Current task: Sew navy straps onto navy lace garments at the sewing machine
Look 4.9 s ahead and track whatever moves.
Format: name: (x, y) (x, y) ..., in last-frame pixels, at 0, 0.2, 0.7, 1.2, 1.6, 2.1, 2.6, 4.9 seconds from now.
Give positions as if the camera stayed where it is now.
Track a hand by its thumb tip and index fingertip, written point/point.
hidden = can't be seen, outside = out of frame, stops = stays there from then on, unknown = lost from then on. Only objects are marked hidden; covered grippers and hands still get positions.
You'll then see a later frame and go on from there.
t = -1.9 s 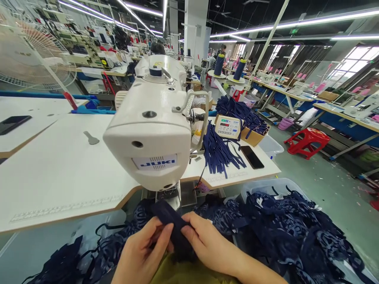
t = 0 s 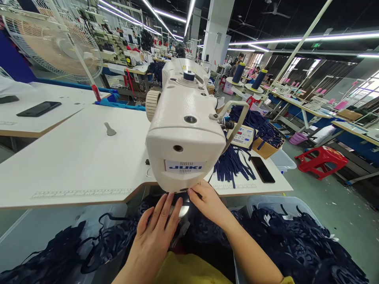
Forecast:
navy lace bra: (192, 224) (193, 223) (191, 224) (194, 224) (198, 224) (188, 233) (187, 229) (182, 211)
left hand: (176, 218)/(181, 200) (177, 220)/(181, 201) (176, 220)/(177, 200) (178, 220)/(180, 201) (172, 222)/(172, 214) (167, 232)/(184, 214) (162, 225)/(183, 205) (178, 225)/(182, 202)
right hand: (190, 191)/(185, 197) (190, 191)/(184, 197) (188, 191)/(181, 192) (195, 203)/(195, 204) (209, 200)/(206, 204) (180, 198)/(183, 206) (190, 189)/(189, 188) (232, 175)/(234, 174)

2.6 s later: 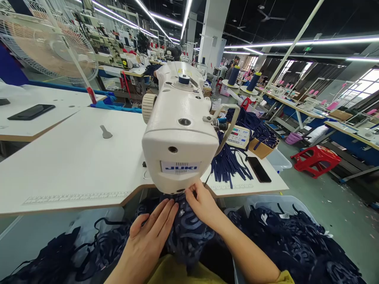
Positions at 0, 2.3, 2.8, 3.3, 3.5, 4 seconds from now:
navy lace bra: (185, 230) (180, 212) (180, 214) (181, 216) (181, 217) (183, 228)
navy strap with slider: hidden (232, 168) (226, 185) (210, 195) (209, 191) (201, 184)
left hand: (160, 227)/(180, 206) (176, 227)/(179, 203) unknown
right hand: (188, 190)/(187, 189) (229, 175)/(231, 174) (225, 194)/(226, 195) (212, 190)/(205, 192) (208, 190)/(201, 199) (192, 191)/(191, 186)

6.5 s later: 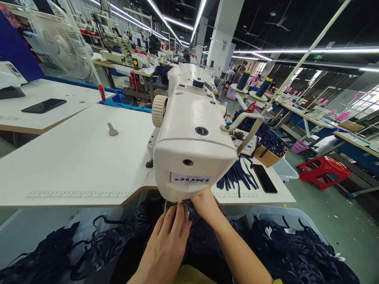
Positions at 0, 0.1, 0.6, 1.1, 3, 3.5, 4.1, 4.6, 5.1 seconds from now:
navy lace bra: (195, 229) (196, 229) (188, 223) (189, 224) hidden hidden (185, 255) (184, 267) (188, 269)
navy strap with slider: hidden hidden hidden hidden (214, 185) (213, 200) (193, 224) (182, 237) (190, 239)
right hand: (187, 188)/(184, 191) (187, 188)/(183, 190) (185, 190)/(177, 185) (184, 189)/(175, 181) (182, 184)/(184, 187) (256, 177)/(254, 185) (192, 230)/(188, 217) (183, 243)/(179, 240) (191, 234)/(192, 234)

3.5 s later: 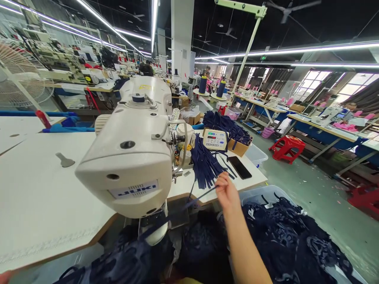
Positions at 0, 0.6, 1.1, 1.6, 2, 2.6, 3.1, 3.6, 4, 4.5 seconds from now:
navy lace bra: hidden (163, 269) (163, 282) (168, 282) (166, 275) (158, 268) (158, 274) (157, 273) (155, 260) (162, 252)
navy strap with slider: (189, 204) (169, 234) (158, 252) (168, 250) (169, 246) (173, 235) (182, 243) (180, 245) (167, 225) (167, 212)
right hand: (223, 170)/(224, 178) (168, 241)/(162, 230) (159, 258)/(156, 257) (170, 245)/(170, 245) (169, 247)/(165, 233) (167, 261)/(162, 246) (167, 254)/(167, 255) (166, 254)/(167, 253) (161, 235)/(160, 235) (160, 226)/(164, 218)

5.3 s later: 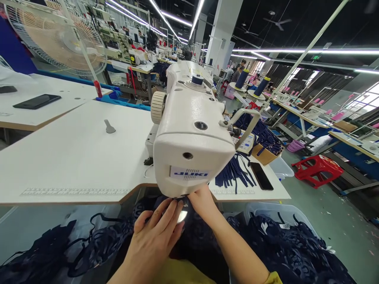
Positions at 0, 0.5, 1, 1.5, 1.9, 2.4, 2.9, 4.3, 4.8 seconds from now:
navy lace bra: (191, 227) (189, 237) (187, 246) (187, 248) (183, 239) (187, 228) (193, 228) (187, 218) (174, 225)
navy strap with slider: (192, 198) (194, 199) (195, 213) (195, 215) (189, 200) hidden hidden hidden hidden
left hand: (179, 219)/(183, 205) (180, 223)/(180, 209) (177, 229)/(180, 219) (180, 228)/(180, 229) (174, 235)/(184, 221) (176, 224)/(184, 210) (179, 219)/(182, 204) (173, 222)/(180, 207) (174, 223)/(184, 213)
right hand: (186, 185)/(183, 186) (187, 212)/(191, 217) (189, 224)/(185, 228) (187, 228)/(186, 227) (183, 210)/(183, 210) (187, 192)/(187, 194) (186, 184)/(179, 180) (197, 181)/(194, 184) (172, 223)/(165, 230)

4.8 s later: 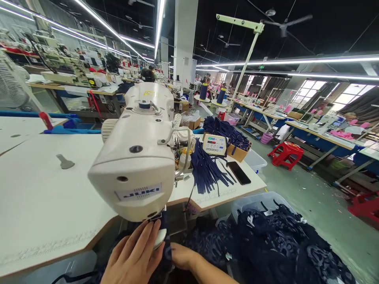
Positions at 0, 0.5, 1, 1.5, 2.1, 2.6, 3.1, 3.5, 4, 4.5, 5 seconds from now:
navy lace bra: (157, 252) (155, 283) (174, 274) (173, 259) outside (163, 260) (166, 250) (167, 247) (168, 246) (167, 249) (171, 246)
left hand: (152, 250)/(163, 235) outside (160, 263)/(165, 269) (164, 264)/(171, 252) outside/(169, 255) (137, 258)/(160, 236) (139, 249)/(155, 228) (138, 247)/(155, 226) (139, 249)/(155, 225) (139, 248)/(151, 227) (160, 250)/(156, 225)
right hand: (156, 253)/(150, 264) (195, 255)/(189, 274) (179, 237)/(181, 253) (177, 227)/(173, 242) outside (163, 220)/(167, 219) (166, 207)/(164, 205) (166, 204)/(163, 201) (164, 205)/(163, 205) (163, 206)/(161, 204) (165, 204)/(163, 204)

